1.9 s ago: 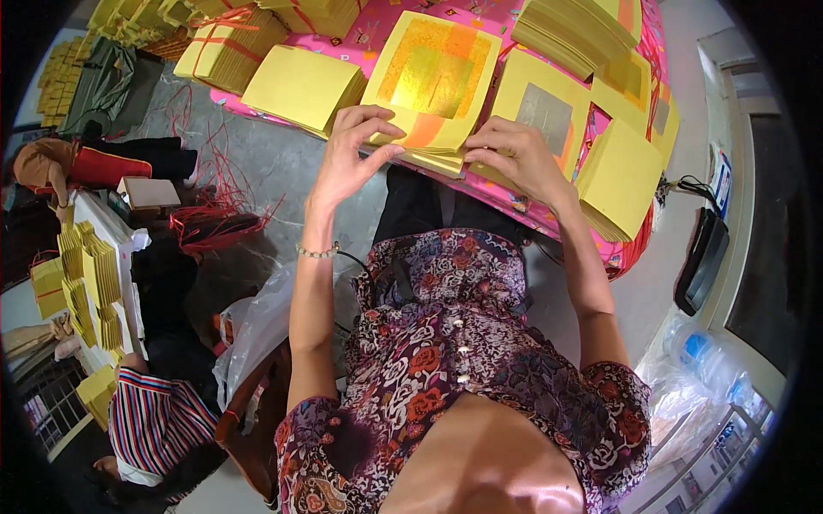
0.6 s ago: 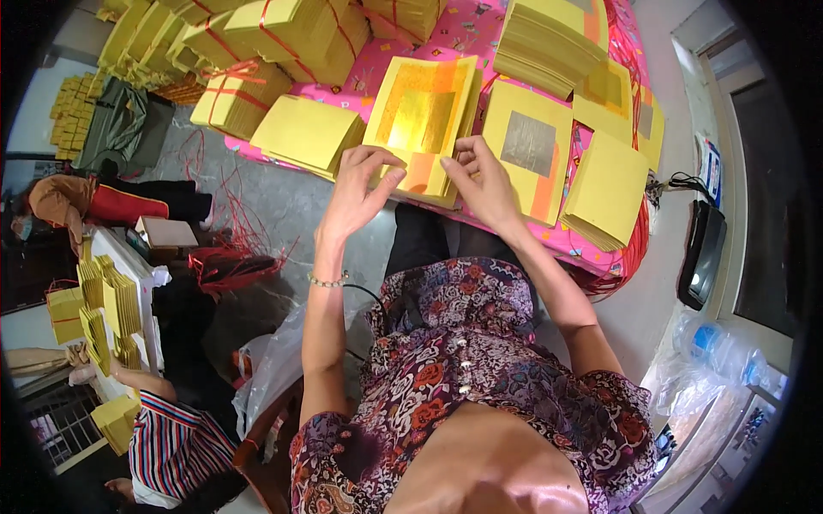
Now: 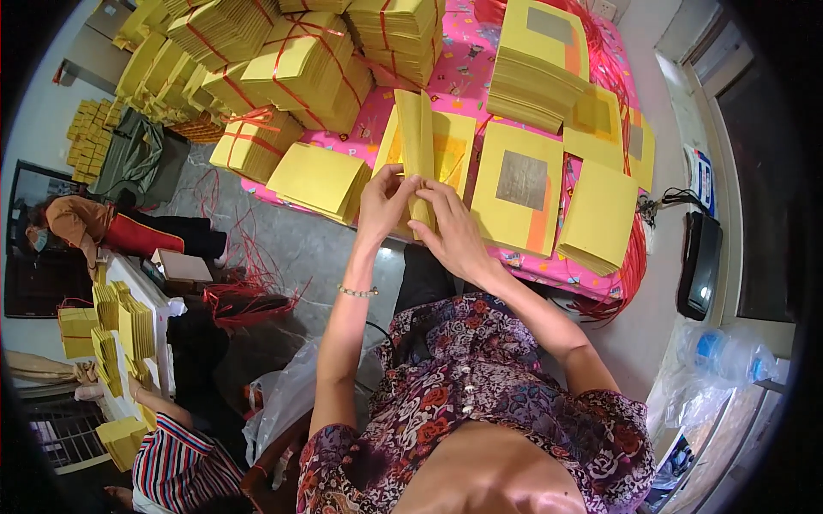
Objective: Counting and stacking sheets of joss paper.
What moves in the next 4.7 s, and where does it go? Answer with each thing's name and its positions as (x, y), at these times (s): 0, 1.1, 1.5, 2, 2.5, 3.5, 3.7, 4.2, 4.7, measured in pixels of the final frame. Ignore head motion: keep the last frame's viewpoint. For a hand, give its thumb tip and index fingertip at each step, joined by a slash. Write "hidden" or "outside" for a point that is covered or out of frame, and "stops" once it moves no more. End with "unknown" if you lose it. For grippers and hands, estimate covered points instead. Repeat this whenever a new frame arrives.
batch of yellow gold-foil joss paper: (415, 152) (416, 166) (423, 165) (422, 165) (419, 167) (428, 162) stops
left hand: (414, 176)/(412, 176) (418, 179)/(418, 180) (425, 180)/(420, 183) (425, 181)/(421, 187) (421, 180)/(419, 186) (447, 188)/(422, 165) (449, 193)/(423, 164) (447, 193)/(424, 164) (435, 183)/(417, 150)
right hand: (414, 225)/(424, 191) (434, 217)/(441, 192) (429, 220)/(438, 194) (429, 220)/(439, 192) (467, 168)/(470, 155) (443, 224)/(457, 184) (443, 224)/(458, 184) (447, 216)/(463, 183) (447, 158)/(460, 167)

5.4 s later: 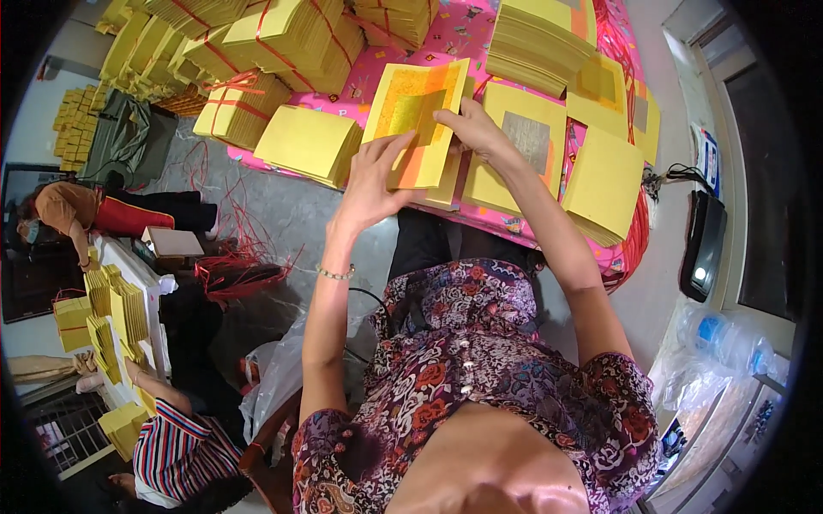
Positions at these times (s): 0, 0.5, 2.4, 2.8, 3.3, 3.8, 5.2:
batch of yellow gold-foil joss paper: (415, 121) (398, 93) (443, 131) (441, 132) (442, 135) (433, 131) (437, 150)
left hand: (417, 194)/(414, 135) (357, 147)/(356, 132) (417, 125)/(411, 101) (417, 129)/(413, 101) unknown
right hand: (431, 109)/(432, 110) (474, 71)/(466, 59) (455, 122)/(449, 106) (454, 128)/(450, 101) (453, 137)/(452, 95) (439, 127)/(438, 107) (452, 145)/(458, 124)

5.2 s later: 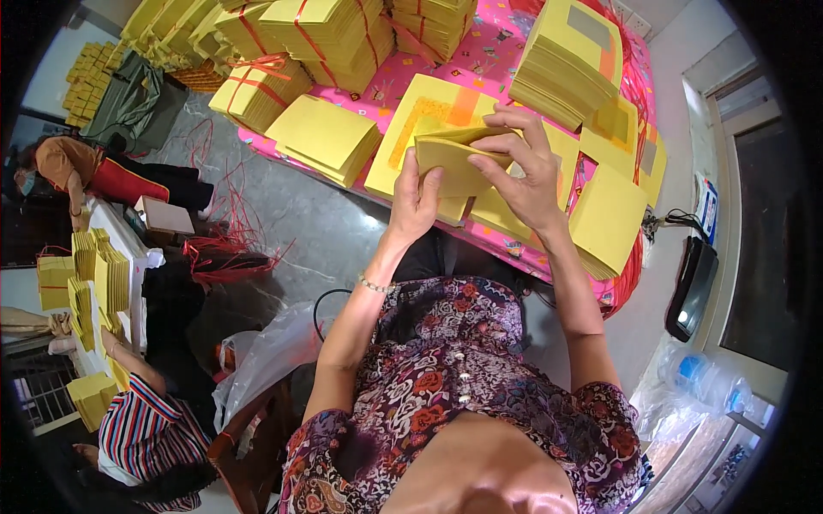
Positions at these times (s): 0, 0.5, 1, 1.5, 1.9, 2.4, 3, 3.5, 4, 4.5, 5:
batch of yellow gold-foil joss paper: (457, 164) (456, 162) (454, 177) (456, 177) (472, 157) (465, 160) (453, 178) (437, 182) (428, 170) (421, 164) (428, 189)
left hand: (437, 166)/(436, 146) (439, 169)/(436, 149) (443, 184)/(434, 160) (443, 184)/(433, 162) (447, 153)/(444, 132) (442, 148)/(442, 125) (431, 166)/(433, 141) (415, 168)/(422, 147) (405, 159)/(411, 141) (392, 155)/(394, 135) (401, 176)/(401, 151)
right hand: (473, 163)/(483, 143) (477, 156)/(480, 146) (472, 178)/(464, 153) (472, 182)/(462, 155) (482, 166)/(491, 131) (481, 156)/(473, 145) (493, 141)/(481, 138) (471, 165)/(467, 173) (455, 174)/(457, 192) (450, 189)/(457, 205) (465, 149)/(462, 163)

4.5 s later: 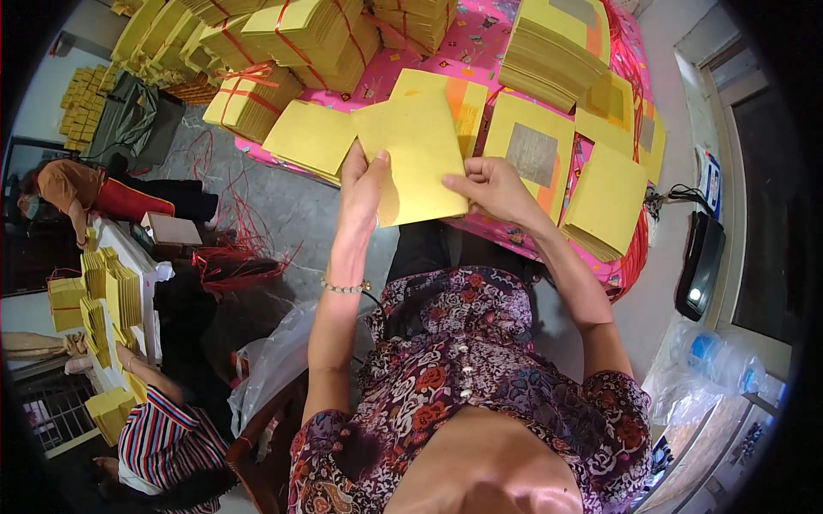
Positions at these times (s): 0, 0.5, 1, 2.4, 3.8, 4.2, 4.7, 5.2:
batch of yellow gold-foil joss paper: (414, 157) (421, 181) (394, 188) (324, 141) stops
left hand: (384, 150)/(385, 130) (394, 171)/(393, 146) (372, 186)/(367, 160) (314, 152)/(315, 152) (315, 154)/(286, 161) (321, 150)/(285, 159) stops
right hand: (445, 179)/(454, 195) (456, 139)/(454, 152) (419, 149)/(428, 163) (332, 119)/(345, 106) (337, 124)/(346, 118) stops

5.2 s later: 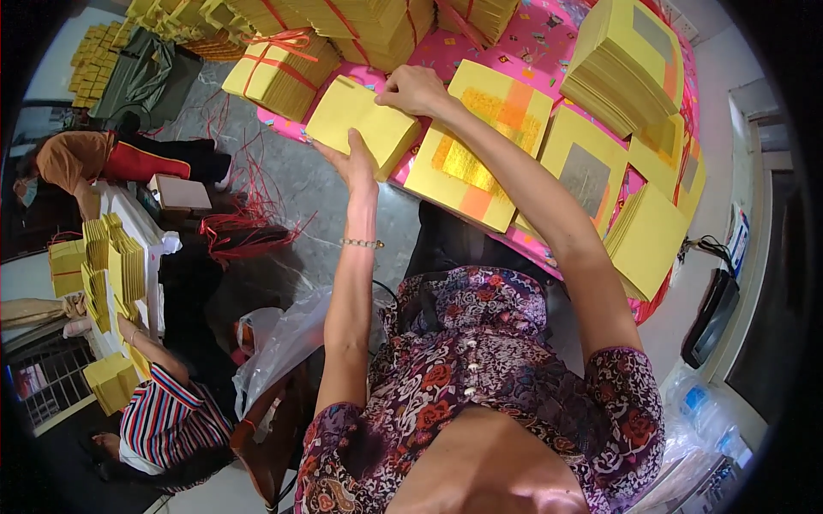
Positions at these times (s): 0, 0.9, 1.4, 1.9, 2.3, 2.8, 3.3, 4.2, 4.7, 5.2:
left hand: (355, 131)/(315, 131) (345, 129)/(302, 133) (411, 172)/(405, 153) (447, 202)/(447, 190) (444, 198)/(448, 188) (457, 194)/(457, 182) (440, 173)/(433, 148) (456, 208)/(460, 179) (457, 203)/(458, 178) (467, 210)/(454, 157)
right hand: (380, 104)/(389, 101) (485, 144)/(482, 133) (491, 228)/(498, 202) (494, 213)/(503, 208) (491, 220)/(505, 208) (501, 207)/(512, 195) (517, 209)/(519, 183) (520, 194)/(515, 177) (520, 197)/(518, 177) (508, 185)/(509, 175)

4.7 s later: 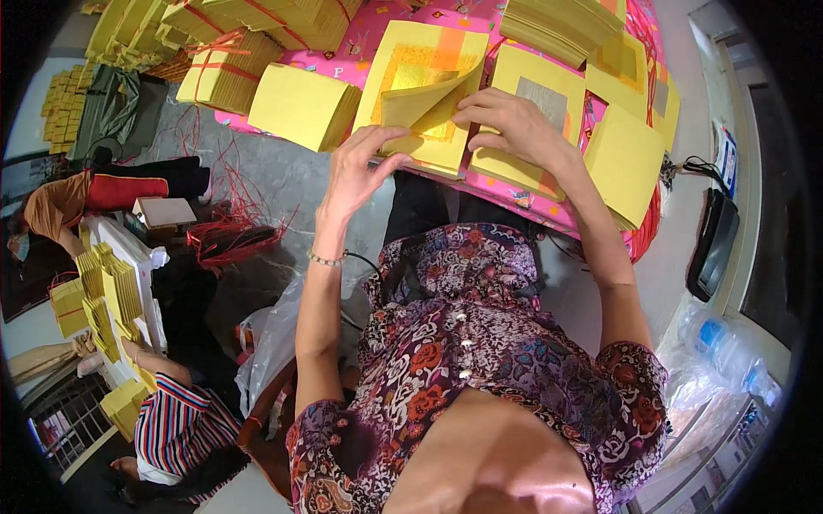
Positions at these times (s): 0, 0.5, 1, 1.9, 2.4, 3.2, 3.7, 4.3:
batch of yellow gold-foil joss paper: (423, 94) (420, 91) (423, 77) (405, 80) (442, 125) (440, 105) (445, 103) (456, 109)
left hand: (408, 159)/(404, 133) (420, 164)/(392, 112) (391, 133)/(389, 110) (351, 129)/(328, 107) (421, 122)/(415, 85) (422, 87)/(386, 51) (428, 85)/(412, 54) (435, 102)/(411, 62)
right hand: (474, 141)/(466, 122) (454, 129)/(453, 119) (449, 107)/(448, 82) (483, 40)/(475, 22) (435, 83)/(402, 68) (452, 98)/(450, 71) (458, 96)/(450, 81) (467, 121)/(467, 76)

